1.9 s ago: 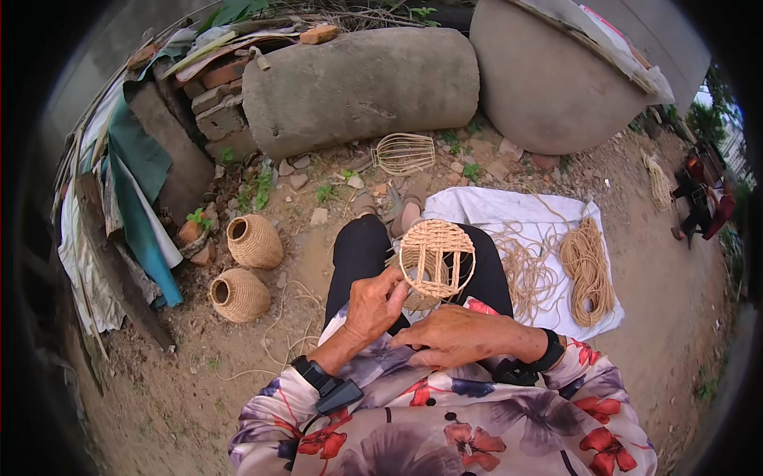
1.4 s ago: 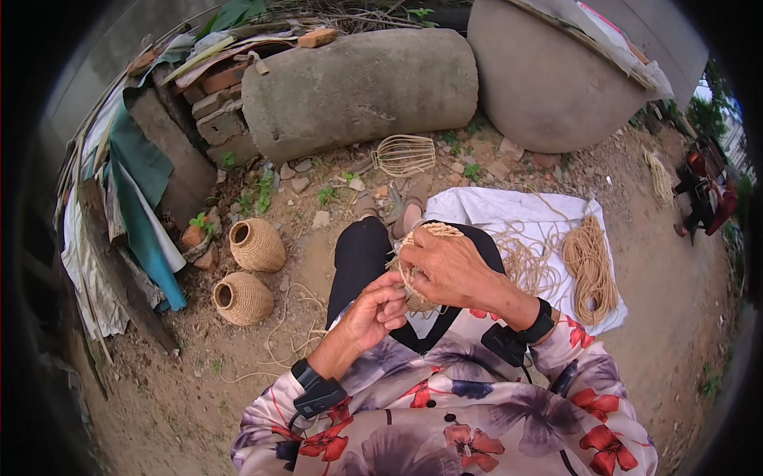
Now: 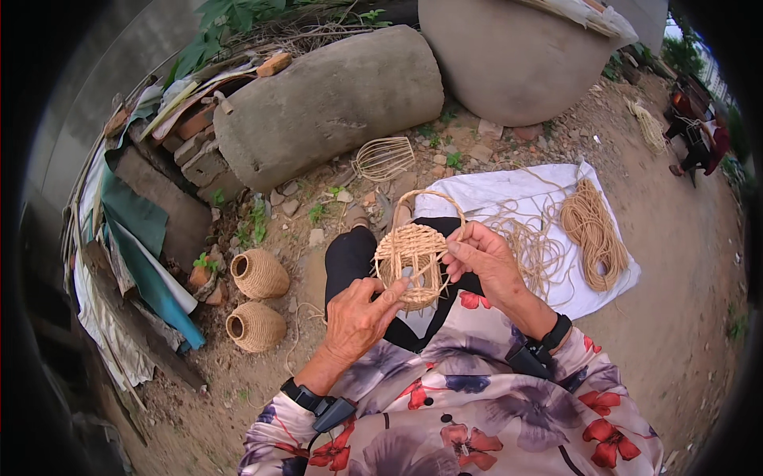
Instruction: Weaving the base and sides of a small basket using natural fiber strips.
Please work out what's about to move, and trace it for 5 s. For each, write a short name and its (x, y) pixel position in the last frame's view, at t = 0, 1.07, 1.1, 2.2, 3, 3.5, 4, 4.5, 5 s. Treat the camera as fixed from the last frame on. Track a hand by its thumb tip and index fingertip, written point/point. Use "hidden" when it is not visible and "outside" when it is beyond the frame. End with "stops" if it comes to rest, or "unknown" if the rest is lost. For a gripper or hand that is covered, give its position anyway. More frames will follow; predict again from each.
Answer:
tan fiber weaving strand: (444, 200) (371, 237) (374, 236) (469, 292) (466, 277) (466, 270) (434, 276) (461, 259) (477, 298)
left hand: (398, 308)/(405, 281) (406, 278)/(413, 272) (407, 278)/(414, 272) (420, 314)/(418, 291) (418, 301)/(429, 288) (417, 300)/(436, 288) (413, 298)/(433, 283) (413, 297)/(431, 282) (419, 293)/(428, 280)
right hand: (454, 243)/(450, 245) (422, 274)/(411, 241) (422, 277)/(410, 242) (506, 298)/(483, 282) (462, 244)/(462, 248) (484, 272)/(486, 277) (452, 280)/(457, 273) (466, 256)/(472, 232) (523, 283)/(524, 283)

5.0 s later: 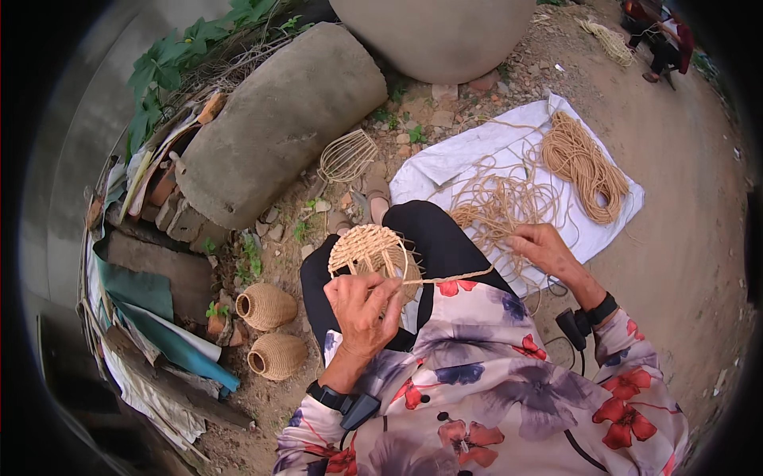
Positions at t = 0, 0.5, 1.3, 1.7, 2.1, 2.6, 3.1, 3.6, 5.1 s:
tan fiber weaving strand: (465, 276) (426, 218) (421, 223) (417, 218) (415, 226) (418, 238) (428, 293) (483, 280) (397, 221)
left hand: (394, 293)/(396, 279) (399, 289)/(397, 286) (397, 288)/(389, 277) (397, 287)/(391, 267) (396, 288)/(388, 272) (398, 288)/(393, 277) (394, 284)/(389, 278) (391, 277)/(384, 276) (397, 289)/(391, 276)
right hand: (509, 247)/(512, 246) (409, 237)/(403, 235) (410, 298)/(400, 283) (405, 287)/(404, 271) (416, 281)/(419, 273) (418, 292)/(420, 287) (460, 321)/(467, 309) (603, 253)/(607, 234) (417, 286)/(408, 271)

